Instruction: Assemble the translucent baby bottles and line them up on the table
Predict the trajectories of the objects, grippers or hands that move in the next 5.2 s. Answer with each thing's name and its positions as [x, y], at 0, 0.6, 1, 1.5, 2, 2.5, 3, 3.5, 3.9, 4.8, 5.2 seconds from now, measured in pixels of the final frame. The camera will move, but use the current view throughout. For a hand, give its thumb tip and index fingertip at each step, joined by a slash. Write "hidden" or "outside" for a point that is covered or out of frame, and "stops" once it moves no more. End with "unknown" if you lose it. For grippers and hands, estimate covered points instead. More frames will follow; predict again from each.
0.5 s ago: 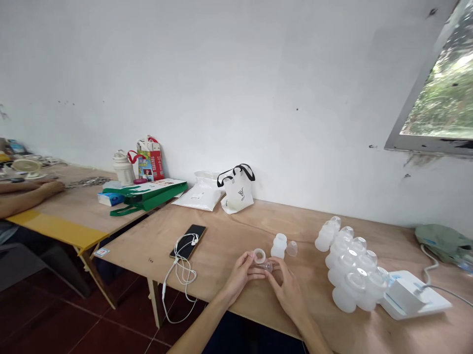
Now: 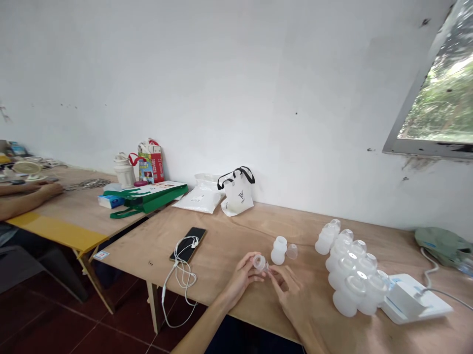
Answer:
translucent baby bottle body: [279, 251] [279, 251] [279, 251] [279, 251] [279, 251] [279, 251] [279, 251] [279, 251] [279, 251] [272, 261] [268, 266]
white bottle collar ring: [259, 262] [265, 265] [266, 266] [268, 272] [273, 276] [274, 277] [268, 275] [266, 274] [262, 268] [298, 249] [288, 263]
clear silicone nipple: [267, 267] [269, 268] [269, 268] hidden hidden hidden [268, 275] [266, 275] [262, 270] [305, 252] [296, 265]
left hand: [258, 258]/[262, 256] [263, 264]/[270, 265] [264, 263]/[268, 269] [266, 267]/[275, 271] [275, 277]/[282, 275] [275, 278]/[282, 278] [270, 270]/[271, 276] [269, 270]/[268, 274] [262, 263]/[263, 266] unknown
right hand: [272, 274]/[267, 271] [273, 274]/[265, 272] [273, 275]/[268, 273] [271, 276]/[265, 274] [269, 276]/[267, 278] [268, 275]/[268, 277] [268, 271]/[264, 273] [266, 273]/[263, 272] [271, 269]/[262, 263] [310, 254]/[305, 256] [301, 263]/[295, 263]

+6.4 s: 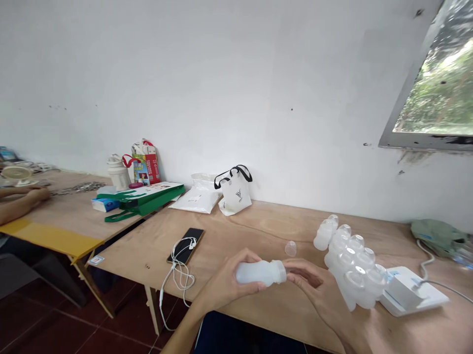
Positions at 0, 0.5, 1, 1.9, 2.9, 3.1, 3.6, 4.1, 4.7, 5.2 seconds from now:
translucent baby bottle body: [256, 273] [255, 279] [256, 278] [254, 273] [233, 247] [232, 247] [246, 262] [252, 263] [277, 270] [296, 244]
white bottle collar ring: [279, 271] [278, 277] [277, 277] [274, 273] [250, 241] [250, 242] [266, 261] [271, 263] [280, 258] [298, 235]
clear silicone nipple: [287, 272] [286, 276] [286, 277] [283, 271] [257, 237] [258, 238] [274, 260] [280, 263] hidden hidden
clear dome bottle cap: [290, 249] [290, 249] [290, 249] [290, 249] [289, 249] [284, 261] [278, 260] [281, 263] [281, 252] [300, 229]
left hand: [266, 288]/[260, 266] [265, 284]/[262, 272] [268, 286]/[262, 271] [266, 288]/[262, 266] [242, 251]/[236, 240] [242, 251]/[237, 241] [254, 269]/[250, 254] [264, 273]/[256, 259] [283, 280]/[280, 259] unknown
right hand: [285, 273]/[280, 269] [292, 282]/[284, 280] [283, 271]/[281, 280] [282, 267]/[283, 284] [291, 257]/[288, 244] [286, 261]/[284, 258] [281, 265]/[279, 253] [279, 268]/[276, 256] [285, 258]/[282, 243] [311, 260]/[303, 254]

